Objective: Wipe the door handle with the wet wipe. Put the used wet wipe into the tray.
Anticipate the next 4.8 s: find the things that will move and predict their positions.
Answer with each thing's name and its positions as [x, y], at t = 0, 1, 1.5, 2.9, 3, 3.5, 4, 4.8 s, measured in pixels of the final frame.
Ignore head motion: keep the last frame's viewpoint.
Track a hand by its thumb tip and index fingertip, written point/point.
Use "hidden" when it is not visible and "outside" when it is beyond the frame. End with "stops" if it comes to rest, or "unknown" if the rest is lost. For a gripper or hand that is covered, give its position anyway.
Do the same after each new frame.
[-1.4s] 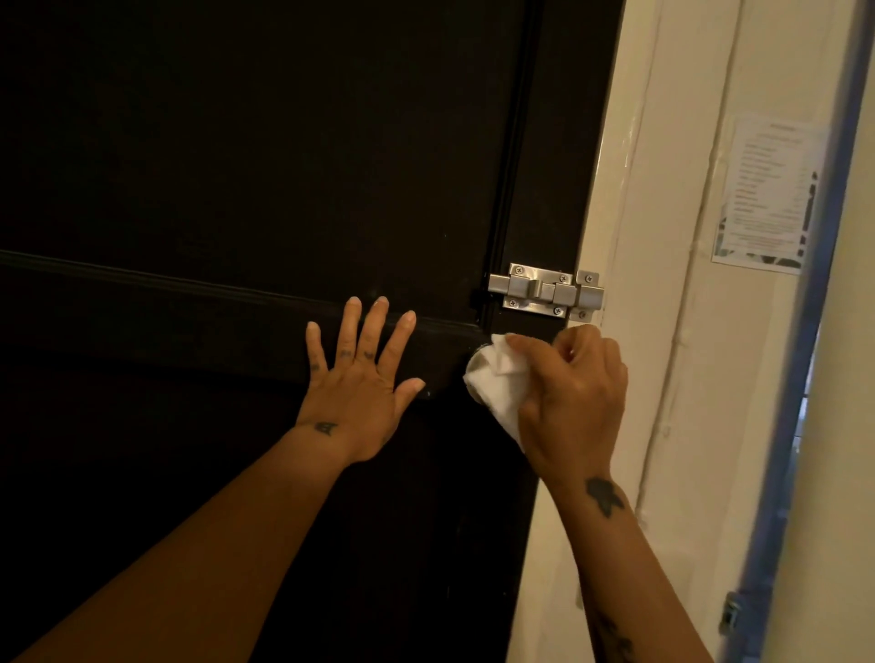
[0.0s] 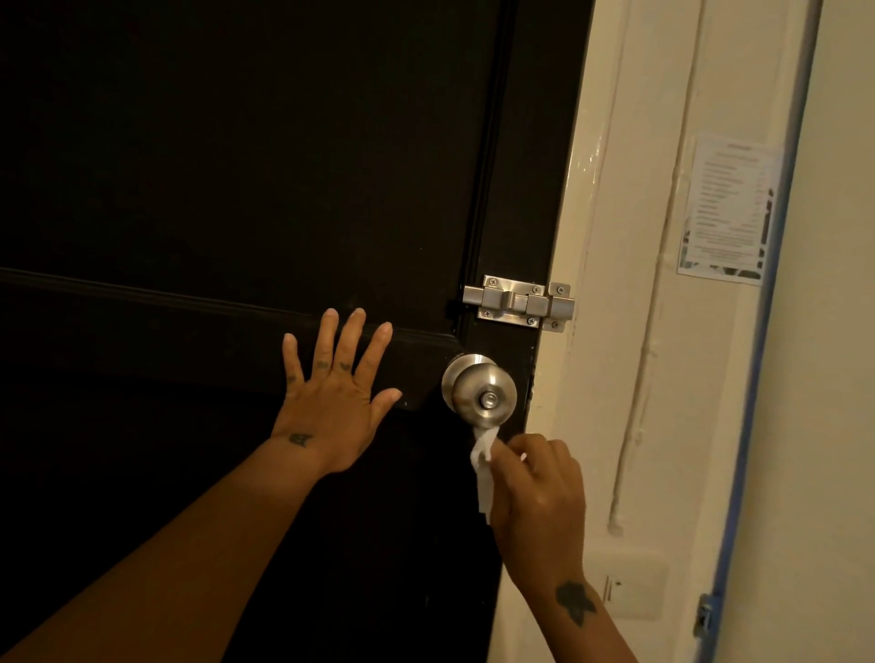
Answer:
white wet wipe: [483, 468] [444, 422] [478, 419] [505, 484] [520, 503] [501, 639] outside outside
left hand: [394, 384]/[378, 321] [395, 384]/[379, 321] [395, 385]/[380, 322] [390, 382]/[385, 323] [402, 396]/[405, 357] [477, 604]/[490, 629] [473, 649]/outside outside
right hand: [475, 463]/[491, 450] [439, 416]/[457, 391] [500, 412]/[494, 384] [519, 480]/[506, 452] [536, 502]/[535, 465] [511, 628]/[523, 615] outside outside

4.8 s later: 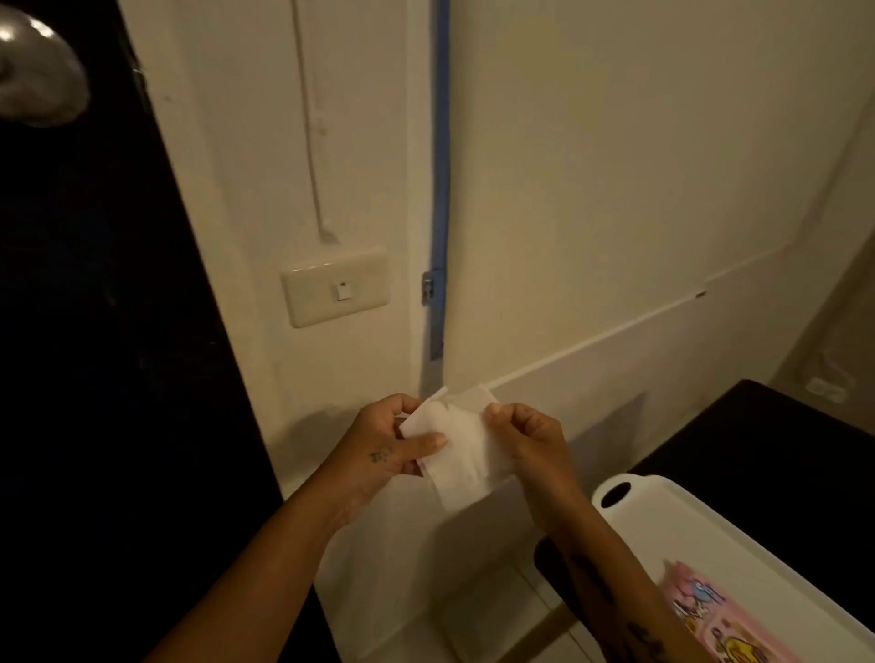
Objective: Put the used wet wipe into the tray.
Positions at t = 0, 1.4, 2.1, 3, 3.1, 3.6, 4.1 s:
white wet wipe: [459, 446] [681, 452] [670, 468] [649, 516] [648, 521] [660, 537] [660, 541]
left hand: [446, 436]/[439, 418] [670, 422]/[680, 432] [665, 429]/[671, 438] [636, 495]/[626, 476] [634, 499]/[625, 478] [652, 522]/[646, 498] [652, 514]/[652, 498]
right hand: [485, 404]/[478, 428] [738, 441]/[725, 448] [710, 483]/[713, 473] [684, 525]/[682, 530] [683, 526]/[677, 532] [699, 535]/[684, 535] [697, 538]/[681, 541]

